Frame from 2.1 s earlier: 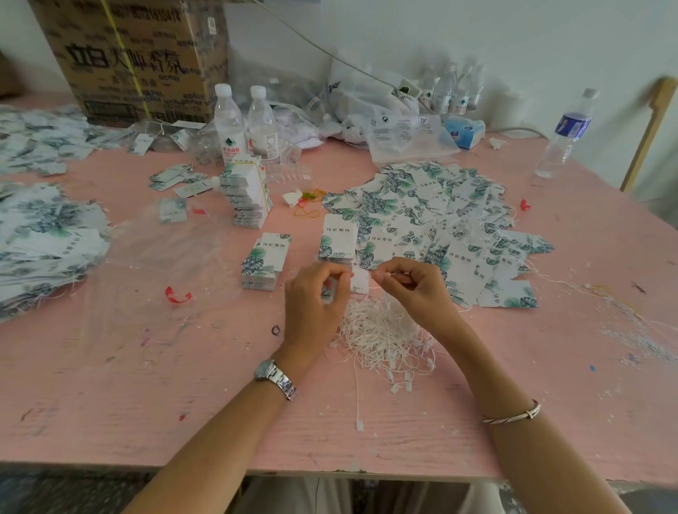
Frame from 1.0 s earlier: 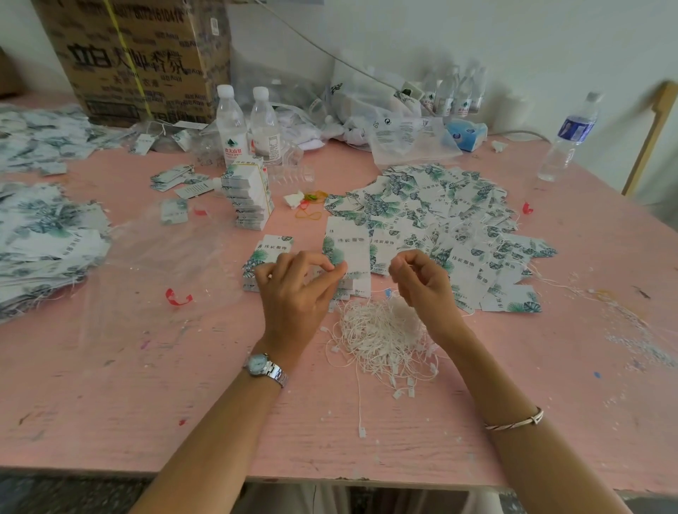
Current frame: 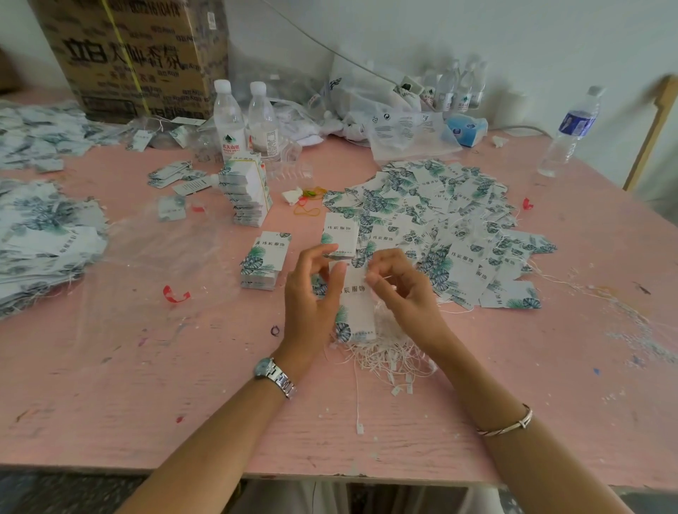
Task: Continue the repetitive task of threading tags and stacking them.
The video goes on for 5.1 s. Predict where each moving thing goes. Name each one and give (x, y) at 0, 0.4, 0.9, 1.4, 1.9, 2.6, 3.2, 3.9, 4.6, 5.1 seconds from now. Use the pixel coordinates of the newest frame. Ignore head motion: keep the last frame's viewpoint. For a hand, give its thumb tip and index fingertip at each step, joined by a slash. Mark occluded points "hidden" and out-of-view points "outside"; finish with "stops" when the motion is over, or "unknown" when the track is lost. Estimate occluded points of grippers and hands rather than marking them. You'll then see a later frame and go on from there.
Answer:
white floral paper tag: (356, 308) (358, 313) (362, 315) (358, 314) (359, 318) (360, 317) (360, 317) (359, 318) (365, 320) (352, 334)
white floral paper tag: (266, 253) (266, 253) (266, 253) (266, 253) (266, 253) (271, 249) (271, 252) (276, 237) (361, 264) (353, 300)
white tag string: (364, 273) (364, 270) (362, 270) (366, 273) (361, 273) (371, 275) (371, 275) (370, 275) (380, 273) (368, 284)
left hand: (343, 261)/(336, 244) (349, 266)/(348, 259) (356, 271)/(355, 269) (359, 277)/(356, 273) (356, 276)/(350, 275) (287, 272)/(267, 246) (270, 275)/(270, 266) (277, 247)/(275, 247) (377, 295)/(366, 273) (344, 265)/(344, 247)
right hand: (368, 274)/(367, 280) (375, 275)/(365, 276) (373, 280)/(364, 274) (371, 276)/(364, 279) (367, 276)/(363, 276) (370, 273)/(370, 278) (373, 276)/(371, 280) (371, 276)/(373, 284) (379, 271)/(379, 274) (370, 287)/(371, 289)

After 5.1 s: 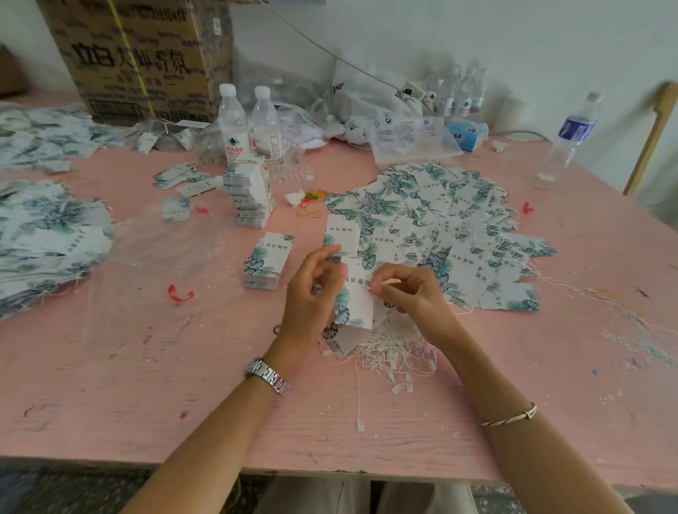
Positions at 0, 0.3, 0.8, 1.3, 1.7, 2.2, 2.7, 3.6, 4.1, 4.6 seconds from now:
white floral paper tag: (353, 333) (360, 329) (351, 332) (360, 323) (364, 313) (356, 312) (357, 310) (362, 303) stops
white floral paper tag: (355, 298) (358, 293) (368, 307) (365, 312) (353, 307) (346, 306) (350, 306) (356, 298) stops
white tag string: (369, 284) (374, 273) (373, 273) (368, 276) (368, 276) (370, 274) (370, 276) (381, 271) (373, 273) (369, 277)
left hand: (346, 266)/(345, 248) (343, 267)/(341, 257) (368, 279)/(366, 269) (361, 282)/(356, 278) (348, 276)/(345, 281) (339, 265)/(337, 270) (337, 267)/(337, 268) (353, 268)/(352, 266) (356, 276)/(358, 269) (362, 283)/(362, 280)
right hand: (371, 287)/(372, 289) (379, 271)/(378, 276) (378, 279)/(370, 278) (373, 280)/(368, 276) (384, 282)/(374, 280) (403, 257)/(395, 256) (391, 273)/(385, 273) (410, 258)/(400, 254) (384, 271)/(383, 266) (378, 276)/(370, 272)

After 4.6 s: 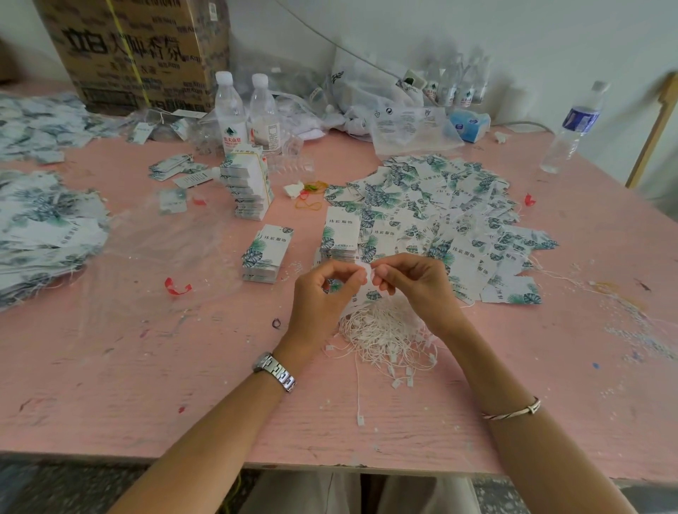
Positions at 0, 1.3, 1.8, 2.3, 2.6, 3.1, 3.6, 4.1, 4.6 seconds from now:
white floral paper tag: (357, 297) (357, 301) (354, 301) (360, 299) (358, 298) (363, 303) (347, 284) (390, 248) (481, 236)
white floral paper tag: (357, 291) (355, 298) (353, 298) (359, 295) (359, 293) (361, 298) (351, 279) (392, 242) (483, 232)
white tag string: (370, 270) (369, 281) (367, 284) (374, 269) (391, 259) (400, 258) (365, 272) hidden hidden
left hand: (362, 276)/(362, 273) (365, 288)/(364, 285) (365, 289)/(362, 288) (364, 268)/(351, 264) (352, 271)/(366, 256) (357, 274)/(363, 260) (336, 256)/(330, 243) (345, 260)/(338, 254) (354, 271)/(353, 270)
right hand: (379, 269)/(371, 265) (371, 278)/(367, 280) (368, 285)/(365, 284) (380, 266)/(372, 271) (403, 251)/(399, 252) (414, 247)/(411, 247) (359, 279)/(368, 271) (403, 252)/(409, 246) (489, 247)/(496, 232)

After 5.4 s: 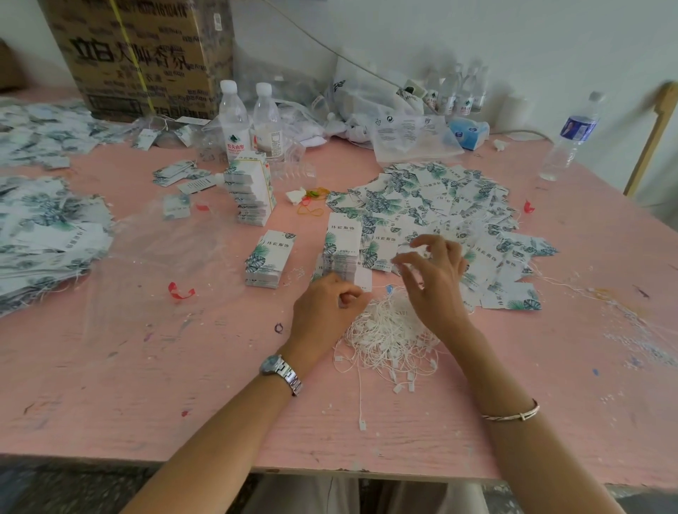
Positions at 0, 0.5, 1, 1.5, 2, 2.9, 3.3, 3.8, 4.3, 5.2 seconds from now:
white floral paper tag: (343, 234) (343, 234) (343, 234) (343, 234) (343, 234) (343, 234) (343, 234) (343, 234) (343, 234) (363, 256)
white tag string: (368, 300) (368, 291) (386, 275) (381, 272) (389, 279) (387, 275) (366, 285) (363, 280) (375, 272) (393, 266)
left hand: (372, 293)/(362, 296) (364, 292)/(358, 293) (367, 293)/(360, 306) (371, 286)/(377, 270) (358, 271)/(372, 281) (358, 273)/(363, 284) (361, 274)/(365, 296) (360, 275)/(358, 299) (328, 261)/(329, 236) (359, 269)/(355, 269)
right hand: (401, 266)/(397, 261) (371, 295)/(364, 291) (411, 250)/(407, 256) (386, 263)/(382, 267) (417, 264)/(420, 276) (419, 267)/(424, 279) (367, 282)/(361, 277) (364, 286)/(361, 287) (379, 269)/(377, 276) (400, 252)/(395, 257)

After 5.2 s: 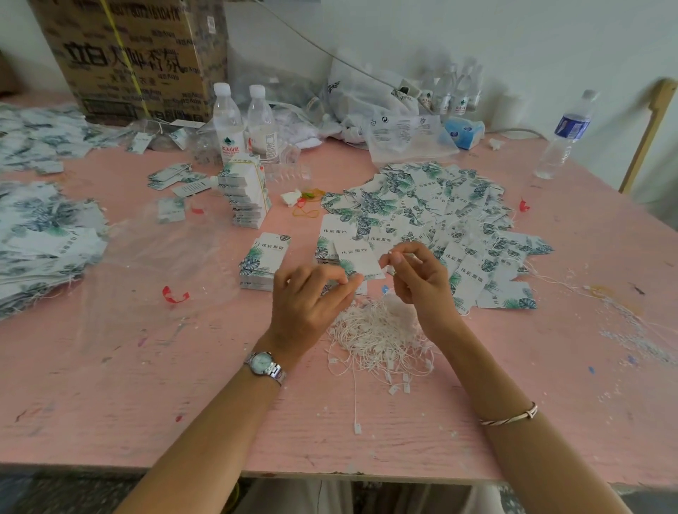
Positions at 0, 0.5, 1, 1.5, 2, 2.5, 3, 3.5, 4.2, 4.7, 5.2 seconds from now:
white floral paper tag: (357, 258) (369, 273) (378, 287) (359, 302) (365, 311) (365, 312) (359, 317) (361, 319) (365, 322) stops
white floral paper tag: (265, 254) (265, 254) (265, 254) (265, 254) (265, 254) (265, 254) (265, 254) (265, 254) (267, 253) (267, 252) (320, 239)
white tag string: (388, 267) (384, 265) (382, 266) (373, 271) (370, 267) (367, 268) (360, 272) (363, 274) (367, 276) stops
left hand: (353, 270)/(349, 270) (370, 293)/(367, 292) (350, 274)/(350, 263) (344, 270)/(343, 256) (361, 279)/(361, 265) (362, 280)/(357, 266) (357, 281)/(353, 279) (356, 278)/(354, 275) (291, 264)/(263, 250) (275, 266)/(262, 261) (315, 250)/(307, 255)
right hand: (395, 252)/(390, 258) (383, 265)/(384, 267) (385, 265)/(382, 267) (376, 266)/(375, 268) (378, 275)/(369, 270) (376, 283)/(367, 277) (376, 265)/(359, 269) (374, 274)/(363, 272) (371, 277)/(369, 283) stops

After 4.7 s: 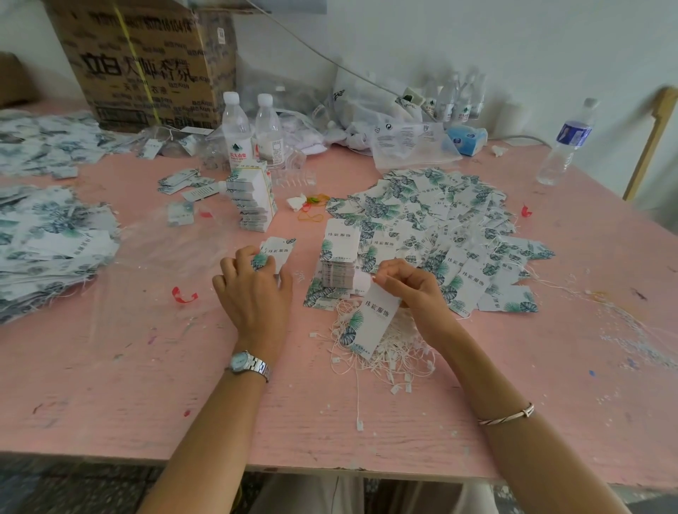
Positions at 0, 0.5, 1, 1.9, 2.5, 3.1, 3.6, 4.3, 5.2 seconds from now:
white floral paper tag: (370, 321) (368, 324) (382, 312) (388, 311) (393, 311) (378, 327) (373, 325) (372, 318) (365, 312)
white floral paper tag: (273, 254) (324, 241) (376, 273) (378, 277) (378, 294) (363, 315) (369, 315) (364, 312) (353, 309)
left hand: (280, 268)/(268, 263) (320, 252)/(312, 257) (367, 285)/(355, 291) (370, 292)/(359, 300) (393, 326)/(374, 297) (367, 280)/(362, 275) (350, 273)/(346, 276) (345, 270)/(345, 271) (345, 268)/(348, 263)
right hand: (376, 277)/(376, 284) (374, 273)/(372, 281) (392, 267)/(386, 267) (396, 264)/(390, 263) (392, 269)/(386, 266) (374, 283)/(366, 285) (383, 271)/(369, 277) (406, 277)/(402, 272) (407, 257)/(404, 253)

